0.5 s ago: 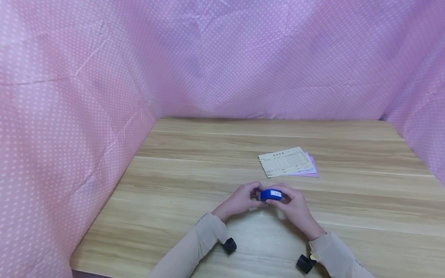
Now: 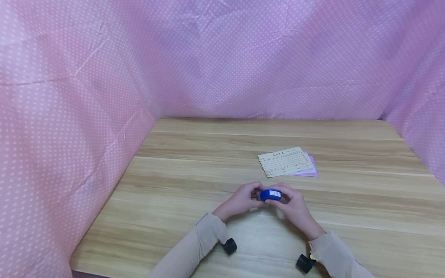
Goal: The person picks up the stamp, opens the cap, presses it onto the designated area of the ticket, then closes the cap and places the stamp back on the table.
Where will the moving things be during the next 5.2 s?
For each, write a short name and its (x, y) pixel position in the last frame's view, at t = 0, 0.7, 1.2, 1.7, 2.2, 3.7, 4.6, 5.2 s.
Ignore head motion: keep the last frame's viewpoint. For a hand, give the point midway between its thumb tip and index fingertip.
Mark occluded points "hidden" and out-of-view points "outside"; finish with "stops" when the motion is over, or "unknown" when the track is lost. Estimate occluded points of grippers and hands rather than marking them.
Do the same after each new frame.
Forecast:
blue stamp with white label: (270, 195) (270, 195) (270, 195) (271, 194) (277, 190) (312, 175) (322, 177) (322, 178)
right hand: (265, 196) (265, 196) (265, 196) (266, 195) (272, 190) (309, 173) (320, 175) (321, 177)

